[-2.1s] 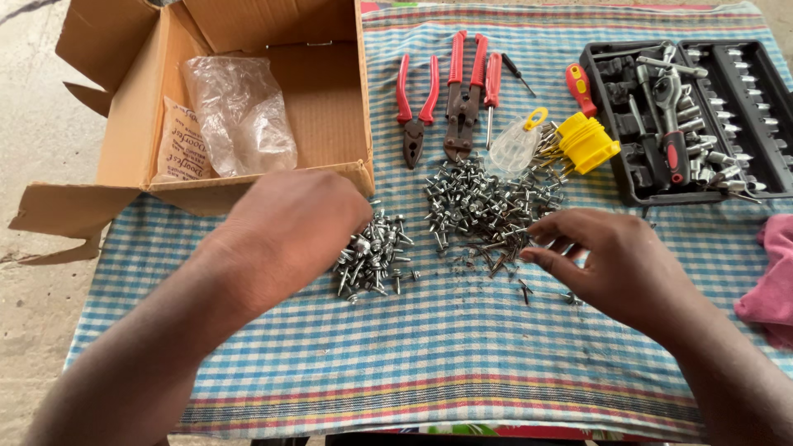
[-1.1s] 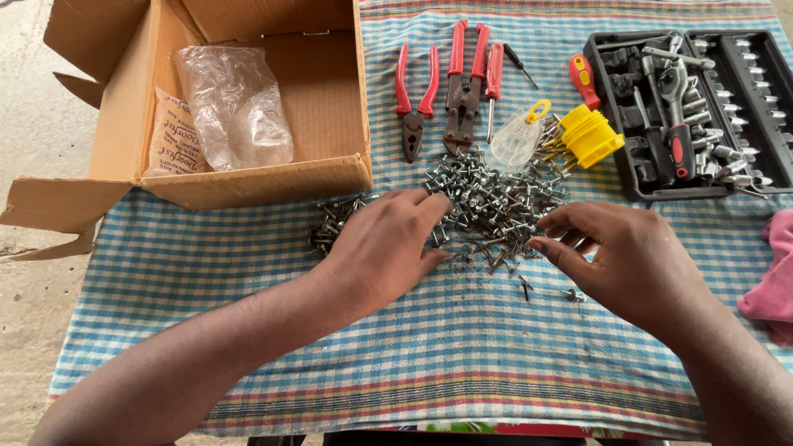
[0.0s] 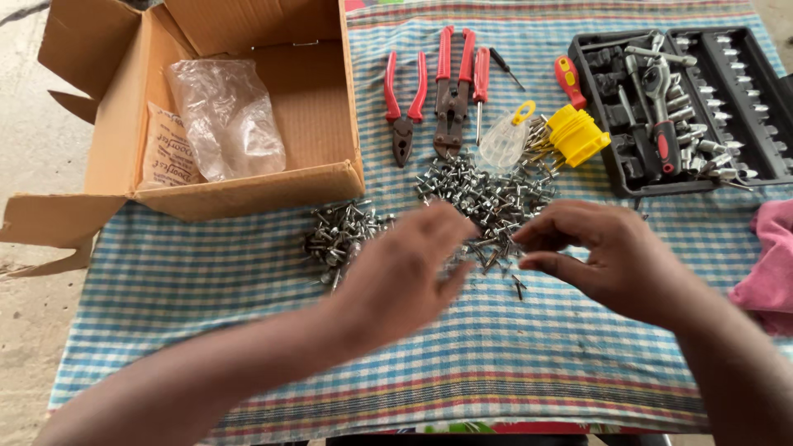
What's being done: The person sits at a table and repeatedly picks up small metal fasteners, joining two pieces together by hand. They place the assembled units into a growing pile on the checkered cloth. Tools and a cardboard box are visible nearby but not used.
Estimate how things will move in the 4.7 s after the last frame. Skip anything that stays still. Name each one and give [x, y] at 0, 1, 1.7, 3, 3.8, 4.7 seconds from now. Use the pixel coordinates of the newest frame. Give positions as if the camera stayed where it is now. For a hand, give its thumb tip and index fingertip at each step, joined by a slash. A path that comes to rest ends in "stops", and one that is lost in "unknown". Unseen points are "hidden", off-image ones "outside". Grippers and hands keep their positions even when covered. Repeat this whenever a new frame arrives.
silver hex-head screw: hidden [498, 235] [494, 253] hidden hidden hidden
silver hex-head screw: hidden hidden hidden hidden [502, 236] [480, 263]
left hand: [480, 267]/[473, 229] [485, 294]/[490, 212] [481, 268]/[492, 238] [429, 220]/[443, 218] [474, 280]/[491, 257] [480, 273]/[476, 240]
right hand: [523, 266]/[519, 243] [516, 245]/[502, 229] [504, 258]/[508, 245] [512, 233]/[508, 219] [504, 240]/[509, 225] [485, 262]/[488, 251]

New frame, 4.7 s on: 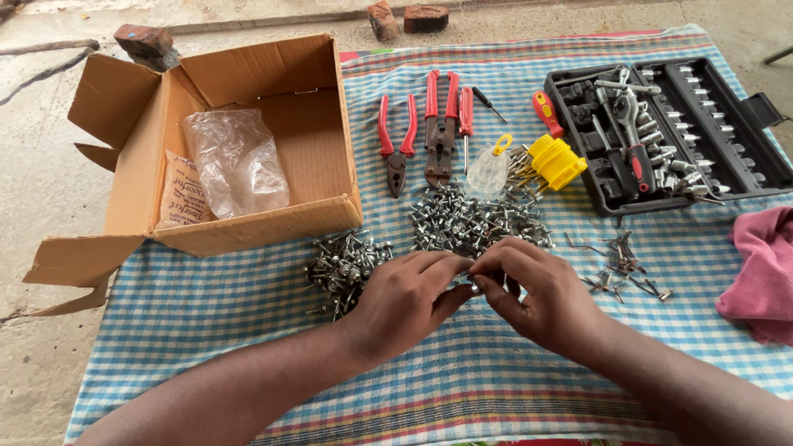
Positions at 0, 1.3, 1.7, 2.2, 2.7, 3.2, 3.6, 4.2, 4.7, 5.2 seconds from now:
silver hex-head screw: [473, 285] [472, 279] [473, 282] [467, 286] [476, 294] [369, 238] hidden hidden hidden hidden
silver hex-head screw: hidden hidden hidden hidden hidden hidden hidden [516, 230] [483, 259] [485, 283]
left hand: [474, 295]/[468, 264] [471, 300]/[464, 264] [479, 311]/[467, 269] [478, 305]/[468, 280] [472, 306]/[470, 288] [367, 243]/[364, 241] [317, 274]/[332, 272] [459, 281]/[464, 264] [472, 284]/[473, 243] [484, 304]/[479, 253]
right hand: [478, 284]/[481, 274] [479, 291]/[474, 266] [492, 288]/[476, 275] [486, 286]/[474, 276] [491, 303]/[494, 294] [540, 231]/[539, 214] [541, 254]/[534, 237] [520, 244]/[521, 227] [496, 274]/[487, 255] [494, 279]/[490, 267]

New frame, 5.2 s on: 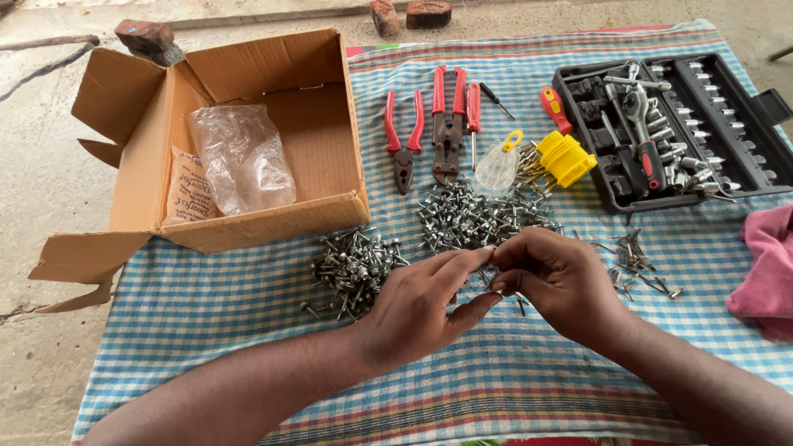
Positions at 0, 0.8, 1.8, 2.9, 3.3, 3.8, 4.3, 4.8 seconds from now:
silver hex-head screw: hidden hidden hidden [490, 269] [483, 281] [473, 283] [417, 237] hidden
left hand: [492, 302]/[487, 251] [479, 293]/[484, 279] [431, 272]/[449, 268] [502, 304]/[481, 252] [490, 306]/[480, 263] [479, 296]/[486, 263] [423, 251]/[393, 255] [327, 268]/[335, 264]
right hand: [502, 277]/[497, 265] [499, 292]/[510, 281] [552, 236]/[562, 227] [507, 277]/[491, 263] [510, 285]/[486, 271] [502, 286]/[486, 277] [529, 224]/[528, 213] [548, 224]/[542, 210]

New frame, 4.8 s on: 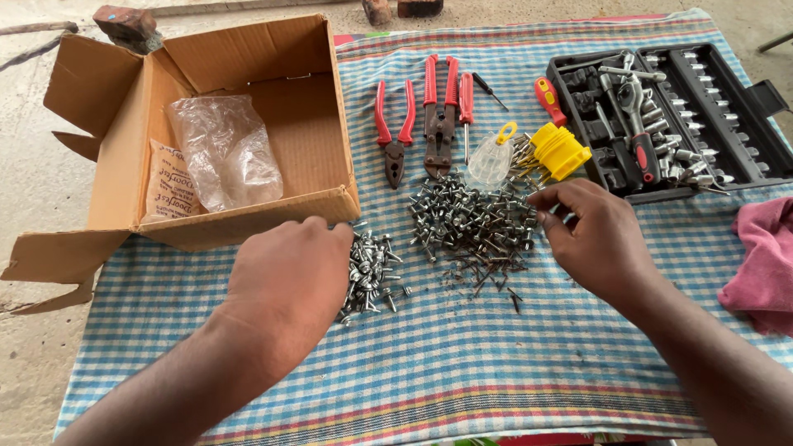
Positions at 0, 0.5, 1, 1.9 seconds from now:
silver hex-head screw: hidden hidden [511, 248] [482, 285]
left hand: [319, 264]/[326, 260] [320, 282]/[333, 269] [448, 307]/[429, 294] [470, 305]/[482, 272]
right hand: [542, 218]/[536, 204] [520, 254]/[538, 234] [512, 254]/[504, 240] [488, 292]/[484, 275]

